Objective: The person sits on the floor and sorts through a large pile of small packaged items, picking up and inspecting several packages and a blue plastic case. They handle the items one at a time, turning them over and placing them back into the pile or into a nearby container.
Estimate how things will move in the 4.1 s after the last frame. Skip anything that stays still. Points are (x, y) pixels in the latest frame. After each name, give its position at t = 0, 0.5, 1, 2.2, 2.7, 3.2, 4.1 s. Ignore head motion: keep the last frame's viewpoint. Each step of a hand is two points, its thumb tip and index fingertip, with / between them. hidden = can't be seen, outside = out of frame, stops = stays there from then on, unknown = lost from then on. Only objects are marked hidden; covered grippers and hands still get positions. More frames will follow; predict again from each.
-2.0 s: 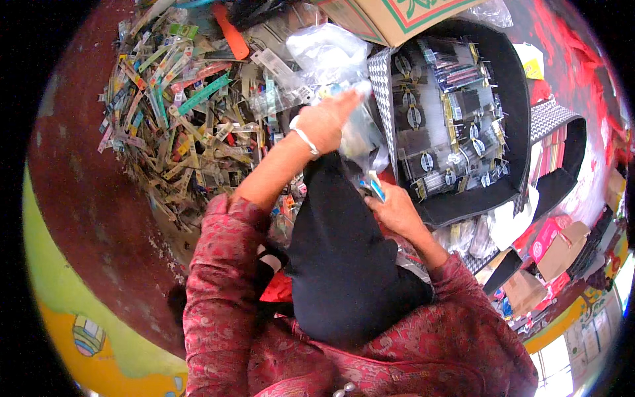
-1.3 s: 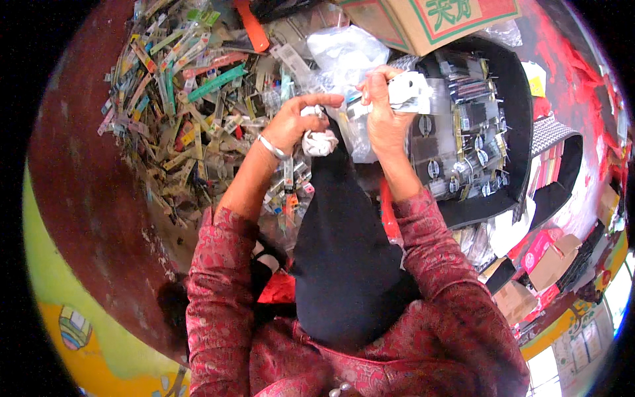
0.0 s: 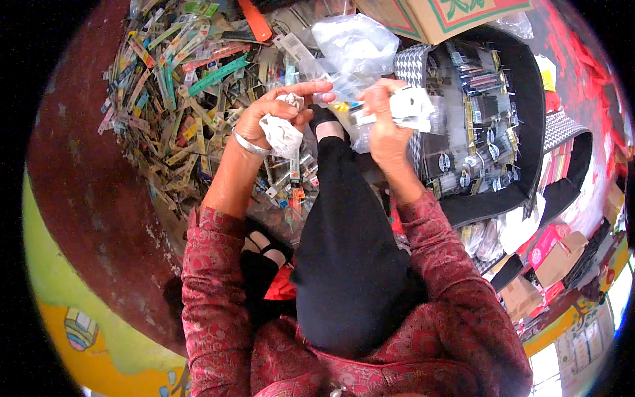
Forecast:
crumpled white cloth rag: (282, 131) (281, 129) (290, 140) (282, 140) (266, 137) (265, 138) (288, 130)
bunch of blue-and-white refill packets: (405, 109) (390, 112) (461, 139) (344, 152) (321, 161) (338, 130) (357, 105)
clear plastic bag of packets: (351, 107) (349, 107) (363, 111) (369, 111) (359, 113) (363, 112) (359, 98)
left hand: (293, 107)/(327, 84) (289, 107)/(324, 89) (300, 123)/(339, 95) (289, 118)/(333, 88) (268, 113)/(313, 92) (279, 117)/(317, 99) (304, 112)/(343, 84)
right hand: (371, 87)/(370, 92) (367, 102)/(367, 104) (456, 113)/(451, 111) (320, 150)/(324, 139) (295, 169)/(296, 154) (330, 131)/(331, 119) (362, 120)/(381, 98)

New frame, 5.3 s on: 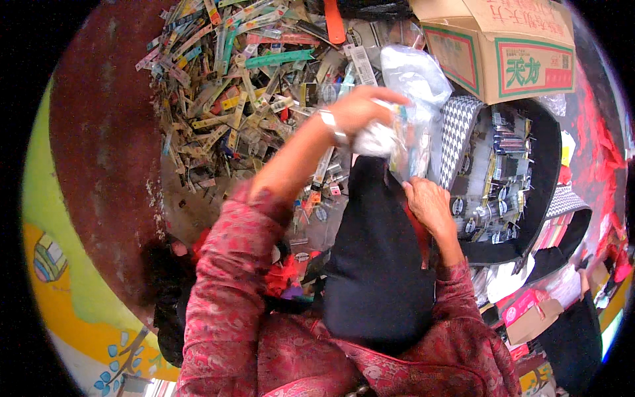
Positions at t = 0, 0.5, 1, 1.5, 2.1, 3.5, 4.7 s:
crumpled white cloth rag: (375, 139) (311, 144) (331, 69) (192, 88) (316, 71) (342, 61) (342, 61)
clear plastic bag of packets: (412, 139) (408, 123) stops
left hand: (389, 121)/(405, 109) (280, 113)/(309, 109) (238, 241)/(263, 210) (152, 260)/(156, 241) (160, 253)/(167, 234) (171, 264)/(175, 246) (167, 264)/(169, 250)
right hand: (408, 182)/(416, 187) (328, 177)/(322, 104) (354, 28)/(343, 28) (199, 69)/(197, 64) (319, 45)/(322, 46) (295, 130)/(302, 118) (234, 149)/(242, 146)

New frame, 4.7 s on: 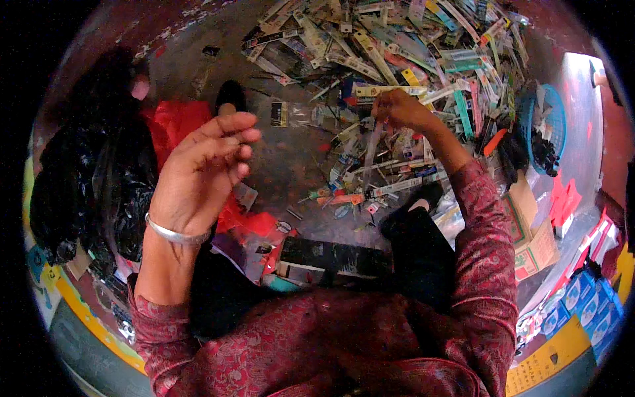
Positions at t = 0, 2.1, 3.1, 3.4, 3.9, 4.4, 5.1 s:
crumpled white cloth rag: (481, 171) (481, 171) (481, 171) (481, 171) (500, 176) (413, 162) (428, 146)
clear pen refill pack with black-and-gold header: hidden (361, 122) (315, 169) (325, 171) (361, 195) (371, 216) (386, 201)
left hand: (229, 140)/(249, 119) (288, 159)/(301, 139) (340, 178)/(331, 149) (345, 177)/(339, 142) (365, 214)/(374, 162) (380, 228)/(385, 178) (389, 227)/(394, 171)
right hand: (378, 109)/(379, 113) (366, 124)/(382, 118) (355, 145)/(347, 155) (472, 164)/(486, 160) (503, 176)/(503, 170) (400, 194)/(409, 174) (417, 154)/(422, 138)

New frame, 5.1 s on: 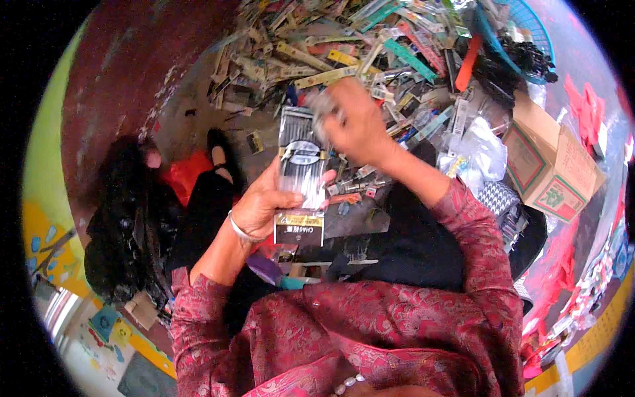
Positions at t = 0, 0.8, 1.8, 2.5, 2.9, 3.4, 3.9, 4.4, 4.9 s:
crumpled white cloth rag: (322, 109) (339, 113) (332, 152) (381, 89) (369, 91) (300, 158) (372, 66) (308, 133) (299, 162)
clear pen refill pack with black-and-gold header: (302, 176) (321, 149) (250, 127) (320, 133) (334, 163) (326, 149) (309, 139) (306, 175) (303, 172)
left hand: (305, 198)/(309, 147) (259, 137)/(278, 120) (188, 110)/(210, 80) (201, 130)/(270, 95) (311, 197)/(331, 151) (310, 187)/(316, 145) (303, 169)/(303, 121) (269, 138)/(303, 143) (283, 144)/(309, 145)
right hand: (333, 121)/(332, 104) (317, 133)/(315, 132) (325, 150)/(319, 140) (367, 99)/(360, 86) (360, 105)/(352, 97) (300, 161)/(299, 142) (354, 70)/(356, 62) (292, 195)/(284, 179) (292, 209)/(283, 195)

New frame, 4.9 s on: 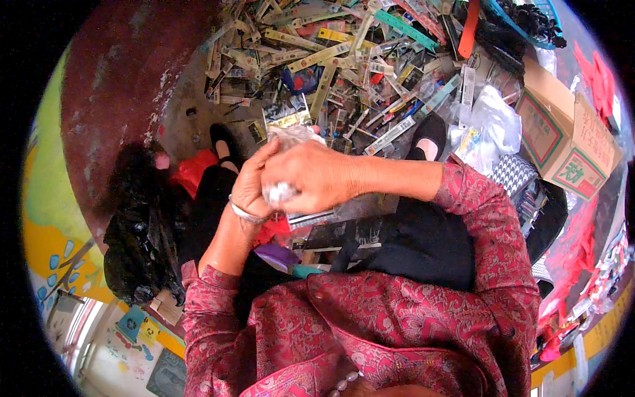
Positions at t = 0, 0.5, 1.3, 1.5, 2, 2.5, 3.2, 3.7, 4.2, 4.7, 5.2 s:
crumpled white cloth rag: (290, 149) (329, 81) (350, 108) (325, 114) (329, 127) (306, 82) (294, 116) (377, 61) (400, 67) stops
clear pen refill pack with black-and-gold header: (298, 159) (299, 167) (267, 135) (291, 145) (298, 126) (282, 139) (281, 154) (291, 147) (306, 134) (415, 142) (521, 258)
left hand: (274, 133)/(302, 130) (301, 154)/(311, 130) (245, 110)/(275, 101) (284, 128)/(301, 125) (321, 154)/(272, 103) (266, 125)/(296, 109) (280, 151)/(295, 121) (285, 173)/(298, 116) (287, 128)/(307, 119) (366, 169)/(361, 133) (317, 155)/(323, 144)
right hand: (288, 199)/(277, 185) (329, 67)/(334, 56) (328, 84)/(330, 94) (296, 94)/(308, 93) (306, 97)/(306, 94) (295, 68)/(293, 70) (304, 104)/(303, 103) (372, 60)/(381, 64) (343, 94)/(335, 100) (476, 135)/(450, 134) (536, 268)/(531, 264)

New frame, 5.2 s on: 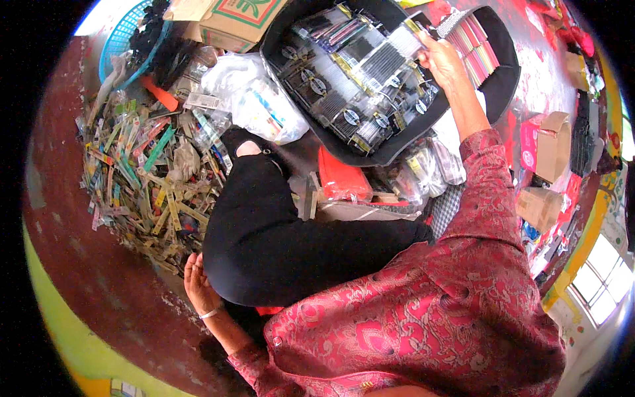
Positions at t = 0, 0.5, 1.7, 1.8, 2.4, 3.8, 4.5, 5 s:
crumpled white cloth rag: (185, 161) (185, 161) (185, 161) (185, 161) (185, 161) (185, 295) (225, 68) (199, 96)
left hand: (194, 263)/(195, 253) (204, 263)/(206, 253) (213, 267)/(215, 258) (213, 268)/(215, 259) (205, 273)/(206, 263) (200, 276)/(192, 267) (191, 277)/(193, 269) (188, 297)/(188, 288)
right hand: (416, 33)/(411, 40) (407, 55)/(410, 63) (398, 73)/(414, 72) (392, 73)/(412, 66) (379, 64)/(391, 49) (187, 288)/(181, 295) (207, 54)/(214, 43) (187, 166)/(175, 165)

